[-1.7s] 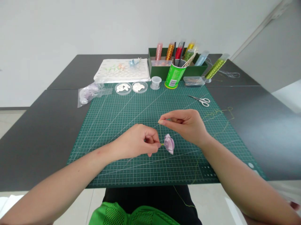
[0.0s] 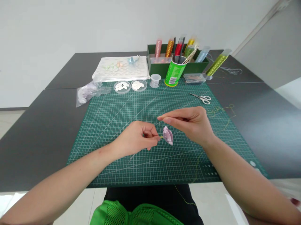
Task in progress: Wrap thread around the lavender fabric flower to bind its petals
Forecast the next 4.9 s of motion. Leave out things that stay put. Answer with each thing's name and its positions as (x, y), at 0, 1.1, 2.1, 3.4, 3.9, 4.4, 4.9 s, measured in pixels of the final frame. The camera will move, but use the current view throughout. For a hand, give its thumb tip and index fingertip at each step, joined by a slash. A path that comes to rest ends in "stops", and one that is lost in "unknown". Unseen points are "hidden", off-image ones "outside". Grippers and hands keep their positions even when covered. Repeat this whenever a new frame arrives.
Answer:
lavender fabric flower with wire stem: (167, 136) (155, 112) (149, 104) (151, 104) (163, 130) (168, 140) (161, 119)
thin green thread: (159, 121) (152, 125) (149, 121) (162, 126) (161, 123) (156, 120) (155, 123)
left hand: (158, 141)/(155, 144) (149, 117)/(151, 120) (144, 109)/(147, 113) (147, 111)/(144, 121) (157, 132)/(154, 138) (158, 144)/(157, 148) (154, 125)/(152, 130)
right hand: (161, 120)/(158, 119) (156, 126)/(153, 128) (155, 123)/(148, 124) (166, 125)/(162, 131) (165, 123)/(161, 123) (159, 119)/(155, 119) (156, 126)/(157, 130)

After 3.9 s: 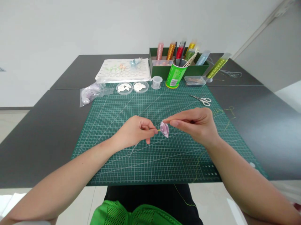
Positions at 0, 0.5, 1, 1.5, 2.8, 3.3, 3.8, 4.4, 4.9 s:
lavender fabric flower with wire stem: (164, 130) (169, 139) (163, 119) (152, 108) (163, 132) (164, 133) (166, 140) (168, 140) (160, 115)
thin green thread: (162, 122) (158, 120) (157, 123) (162, 132) (168, 150) (173, 150) (163, 127) (157, 126) (159, 129)
left hand: (159, 132)/(155, 137) (159, 143)/(158, 147) (156, 125)/(154, 130) (148, 113)/(147, 118) (155, 135)/(155, 139) (156, 137)/(154, 141) (156, 144)/(155, 148) (158, 143)/(157, 147) (155, 119)/(156, 121)
right hand: (166, 122)/(163, 123) (161, 119)/(157, 119) (157, 126)/(159, 130) (163, 131)/(162, 136) (175, 152)/(169, 154) (178, 151)/(173, 153) (167, 124)/(164, 125) (159, 124)/(156, 126) (164, 127)/(159, 132)

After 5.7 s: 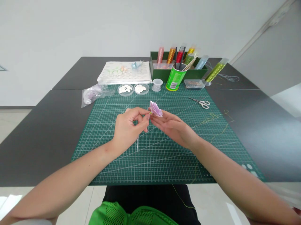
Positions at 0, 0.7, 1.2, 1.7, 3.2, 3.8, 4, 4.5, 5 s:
lavender fabric flower with wire stem: (156, 109) (159, 114) (154, 108) (166, 126) (157, 112) (170, 136) (171, 136) (164, 120) (158, 113)
thin green thread: (153, 119) (156, 118) (151, 124) (164, 118) (158, 139) (160, 121) (159, 119) (169, 137) (156, 128)
left hand: (148, 115)/(152, 118) (152, 119)/(151, 123) (144, 112)/(144, 117) (153, 124)/(154, 128) (147, 116)/(147, 122) (159, 133)/(157, 140) (158, 133)/(157, 140) (152, 122)/(152, 128) (150, 117)/(151, 120)
right hand: (160, 125)/(151, 110) (155, 118)/(156, 120) (151, 127)/(150, 128) (168, 119)/(164, 118) (166, 145)/(158, 144) (164, 122)/(159, 120) (163, 119)/(158, 118) (161, 126)/(159, 125) (161, 130)/(157, 131)

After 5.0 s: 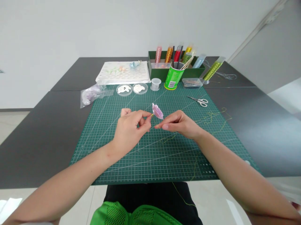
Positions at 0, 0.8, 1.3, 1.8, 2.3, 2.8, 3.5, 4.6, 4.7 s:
lavender fabric flower with wire stem: (157, 112) (158, 113) (157, 112) (155, 110) (155, 109) (154, 107) (170, 137) (150, 104) (150, 105)
thin green thread: (155, 126) (154, 119) (153, 118) (152, 119) (159, 123) (161, 130) (157, 118) (157, 126) (156, 126)
left hand: (149, 116)/(150, 119) (150, 117)/(152, 121) (150, 118)/(152, 122) (149, 115)/(149, 120) (150, 114)/(149, 121) (150, 114)/(151, 119) (160, 140)/(159, 146) (146, 111)/(144, 117) (146, 112)/(144, 117)
right hand: (160, 128)/(156, 129) (157, 121)/(150, 111) (151, 118)/(152, 118) (150, 121)/(152, 123) (162, 125)/(158, 126) (165, 132)/(160, 134) (164, 117)/(156, 117) (161, 125)/(157, 130) (161, 126)/(156, 130)

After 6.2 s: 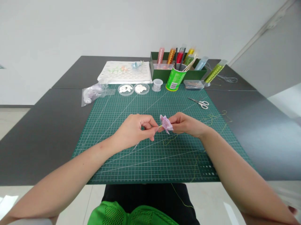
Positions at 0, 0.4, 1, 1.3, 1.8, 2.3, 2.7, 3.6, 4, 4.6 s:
lavender fabric flower with wire stem: (166, 124) (161, 115) (158, 110) (160, 112) (164, 124) (161, 115) (155, 107) (167, 137) (169, 139) (158, 113)
thin green thread: (159, 131) (157, 127) (167, 116) (169, 137) (169, 137) (169, 137) (158, 123) (160, 121) (158, 117) (162, 133)
left hand: (158, 129)/(157, 134) (156, 121)/(156, 124) (152, 116)/(154, 118) (155, 119)/(156, 121) (156, 129)/(157, 131) (155, 122)/(154, 125) (151, 114)/(151, 116) (158, 139)/(157, 145) (158, 143)/(158, 148) (152, 120)/(150, 125)
right hand: (164, 129)/(161, 135) (164, 125)/(157, 129) (165, 109)/(168, 113) (165, 126)/(165, 94) (162, 133)/(157, 120) (162, 138)/(149, 106) (157, 121)/(151, 117) (164, 121)/(160, 120) (160, 117)/(157, 117) (166, 136)/(163, 138)

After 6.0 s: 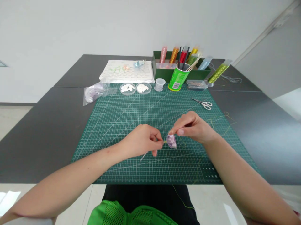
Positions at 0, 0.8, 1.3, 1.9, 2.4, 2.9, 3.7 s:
lavender fabric flower with wire stem: (171, 141) (168, 140) (169, 140) (167, 136) (170, 141) (173, 135) (157, 108)
thin green thread: (168, 134) (163, 131) (166, 133) (179, 160) (160, 124) (159, 123) (158, 122)
left hand: (162, 146)/(161, 149) (158, 144)/(159, 150) (159, 144)/(160, 148) (159, 141)/(158, 145) (158, 145)/(160, 150) (162, 140)/(161, 144) (151, 115)/(153, 116)
right hand: (175, 136)/(169, 135) (168, 132)/(164, 131) (172, 132)/(167, 132) (188, 165)/(179, 165) (166, 123)/(160, 123) unknown

